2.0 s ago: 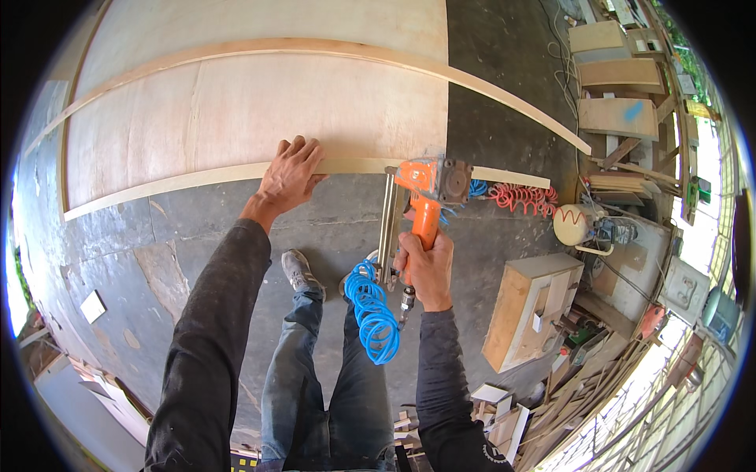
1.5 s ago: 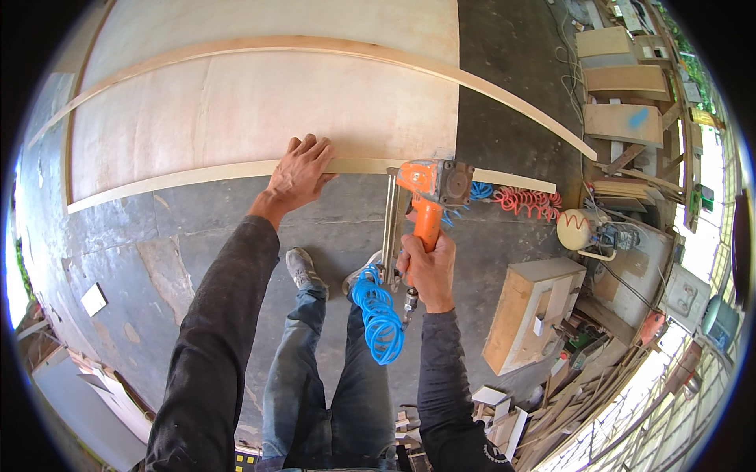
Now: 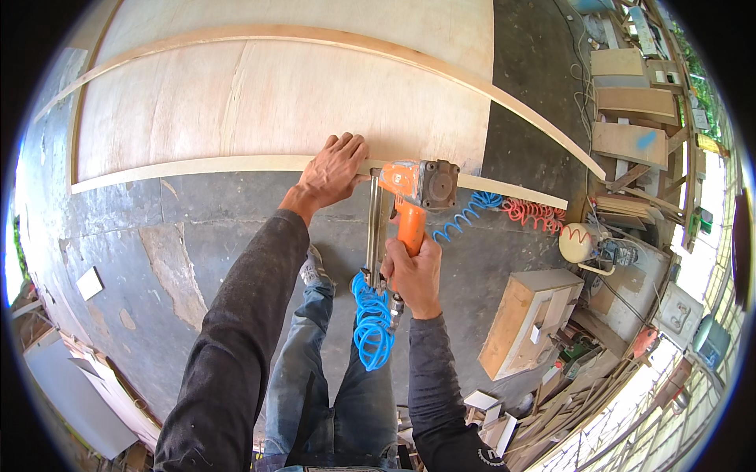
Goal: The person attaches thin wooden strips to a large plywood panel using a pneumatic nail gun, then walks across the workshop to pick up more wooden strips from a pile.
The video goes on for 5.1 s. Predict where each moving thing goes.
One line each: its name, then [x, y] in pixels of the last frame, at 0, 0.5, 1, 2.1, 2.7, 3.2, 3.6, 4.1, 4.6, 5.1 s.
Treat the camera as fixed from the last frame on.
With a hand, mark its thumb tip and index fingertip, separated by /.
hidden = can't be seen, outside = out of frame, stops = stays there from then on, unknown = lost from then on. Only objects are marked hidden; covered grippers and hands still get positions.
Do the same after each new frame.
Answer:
orange pneumatic nail gun: [410, 202] [406, 203] [398, 265] [366, 207] [353, 202] [355, 201] [354, 201] [332, 201] [301, 194] [300, 194]
left hand: [360, 177]/[362, 156] [359, 177]/[363, 157] [362, 178]/[359, 157] [273, 167]/[265, 153] [276, 170]/[269, 155] stops
right hand: [391, 239]/[391, 221] [387, 240]/[386, 221] [381, 294]/[383, 274] [336, 244]/[343, 223] [326, 238]/[335, 219] [329, 237]/[336, 218] [328, 238]/[333, 218] [307, 239]/[313, 217] [278, 236]/[286, 217] [277, 236]/[285, 216]

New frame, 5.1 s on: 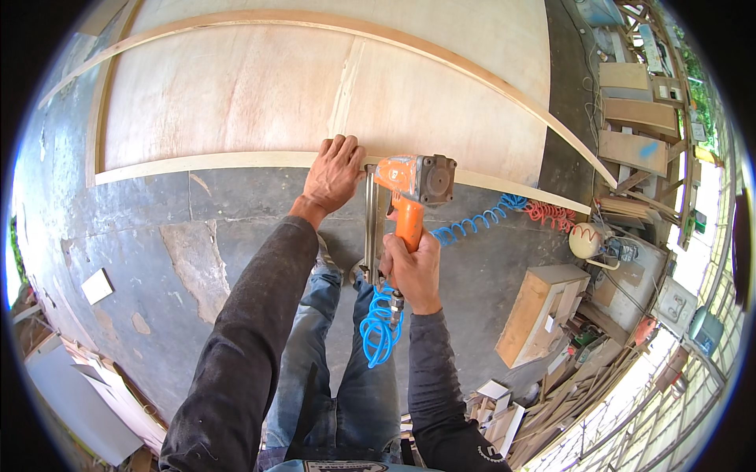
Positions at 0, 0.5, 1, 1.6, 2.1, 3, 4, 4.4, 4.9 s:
orange pneumatic nail gun: [409, 197] [404, 199] [405, 200] [394, 215] [354, 192] [362, 196] [437, 305] [451, 408] [530, 356]
left hand: [362, 173]/[360, 156] [357, 171]/[362, 155] [360, 169]/[364, 156] [287, 171]/[281, 150] [285, 168]/[278, 151] [286, 169]/[278, 154] [260, 164]/[260, 144] [278, 169]/[265, 159] [383, 201]/[372, 202]
right hand: [387, 236]/[388, 217] [383, 236]/[384, 216] [384, 236]/[386, 218] [370, 250]/[374, 228] [334, 232]/[338, 210] [343, 233]/[346, 213] [436, 334]/[450, 311] [435, 414]/[439, 417] [518, 367]/[516, 368]

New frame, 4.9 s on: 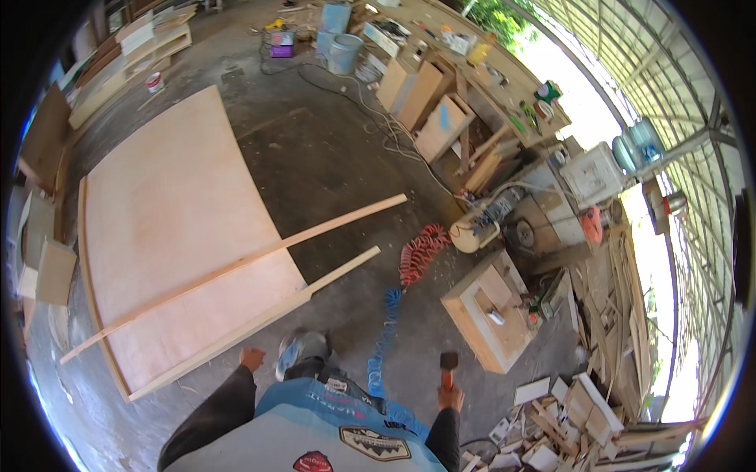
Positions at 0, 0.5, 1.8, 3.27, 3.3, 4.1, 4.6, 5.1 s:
orange pneumatic nail gun: [448, 371] [544, 248] [471, 61] outside outside [247, 37] [244, 76] [241, 85]
long thin wooden strip: [224, 269] [224, 269] [247, 312] [217, 174] [217, 174] [189, 202] [207, 190] [194, 162]
left hand: [263, 351]/[260, 355] [304, 268]/[301, 273] [365, 233]/[370, 242] [340, 96]/[344, 102] [338, 95]/[341, 101] [333, 105]/[337, 108] [361, 102]/[362, 108] [328, 102]/[331, 108]
right hand: [440, 386]/[446, 387] [521, 274]/[527, 275] [475, 80]/[470, 74] [293, 25]/[291, 25] [290, 26]/[287, 26] [263, 66]/[263, 66] [270, 95]/[268, 92] [267, 99]/[265, 99]

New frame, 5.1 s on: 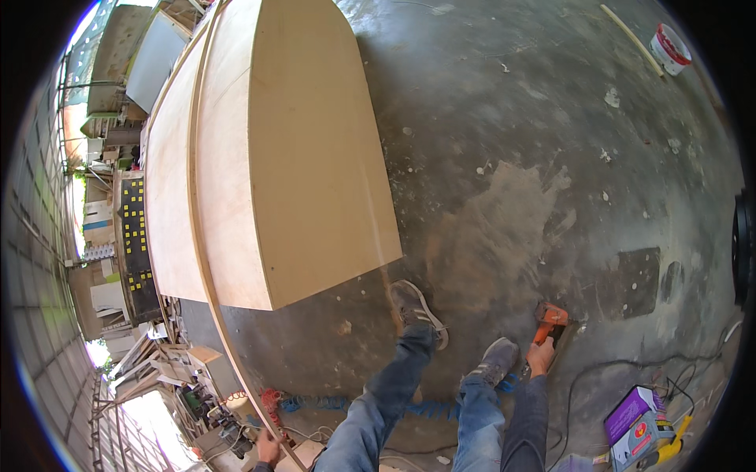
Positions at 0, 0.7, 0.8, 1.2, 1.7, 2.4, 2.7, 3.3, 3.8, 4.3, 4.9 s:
orange pneumatic nail gun: [548, 327] [395, 403] stops
long thin wooden strip: [196, 218] [275, 166] [296, 175] [341, 234] [436, 264] [406, 255] [418, 215] [411, 213] [383, 246] [385, 168] [369, 197]
left hand: [278, 434]/[276, 430] [238, 230]/[226, 232] [250, 236]/[240, 236] [282, 373]/[268, 367] [386, 415]/[371, 409] outside outside/[377, 468] [378, 457]/[362, 451] [296, 250]/[271, 236] [273, 216]/[251, 214] [258, 207]/[245, 192]
right hand: [538, 343]/[543, 339] [504, 289]/[507, 283] [486, 248]/[490, 243] [266, 154]/[270, 140] [291, 124]/[268, 130] [304, 279]/[282, 269] [325, 252]/[296, 237] [320, 227]/[290, 214] [336, 192]/[315, 160] [515, 184]/[515, 178] [516, 165]/[521, 168]

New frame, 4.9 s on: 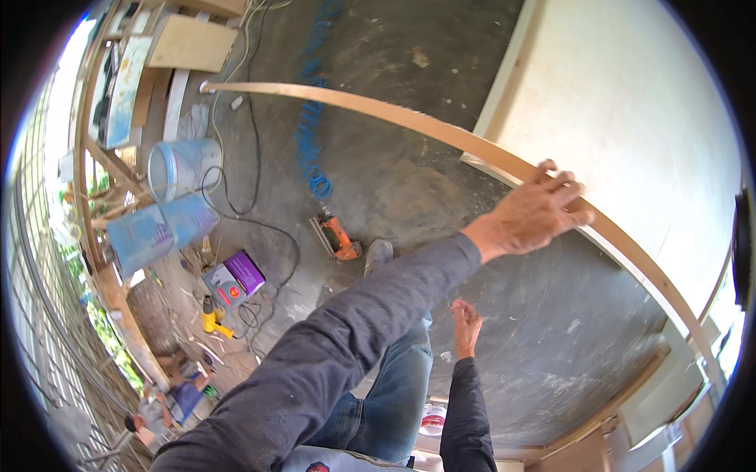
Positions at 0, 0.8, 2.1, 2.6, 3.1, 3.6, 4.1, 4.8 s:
orange pneumatic nail gun: [335, 236] [336, 233] [466, 408] [501, 425] [562, 405] [579, 391] [590, 387] [590, 389]
long thin wooden strip: [520, 169] [575, 93] [575, 93] [575, 93] [721, 352] [669, 316] [667, 303] [671, 309]
left hand: [570, 212]/[586, 220] [313, 311]/[311, 304] [435, 413]/[439, 405] [577, 432]/[586, 430] unknown
right hand: [458, 304]/[455, 302] [342, 245]/[349, 231] [444, 412]/[439, 409] [495, 419]/[494, 416] [557, 401]/[555, 400] [578, 389]/[577, 387] [590, 387]/[588, 384] [590, 390]/[589, 387]

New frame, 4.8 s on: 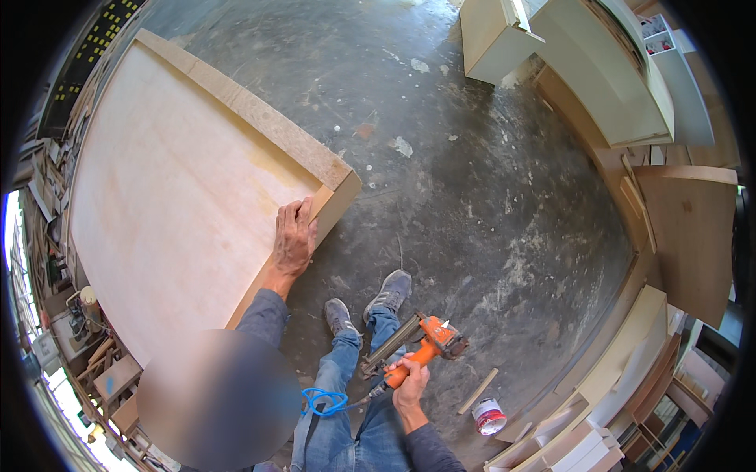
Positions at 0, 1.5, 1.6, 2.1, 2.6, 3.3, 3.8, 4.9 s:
orange pneumatic nail gun: [425, 346] [403, 218] [390, 208] [367, 199] [364, 200] [360, 206] [410, 242] [387, 269]
long thin wooden strip: [255, 289] [250, 300] [252, 301] [254, 302] [253, 303] [251, 303] [254, 302] [238, 327]
left hand: [315, 223]/[309, 196] [337, 209]/[325, 200] [338, 208]/[327, 198] [343, 208]/[331, 200] [341, 208]/[330, 199] [339, 207]/[329, 201] [340, 209]/[327, 197] [267, 300]/[253, 282]
right hand: [407, 360]/[407, 356] [388, 259]/[391, 239] [379, 253]/[381, 233] [367, 238]/[366, 221] [365, 239]/[366, 230] [363, 245]/[364, 236] [395, 276]/[399, 264] [377, 298]/[377, 279]

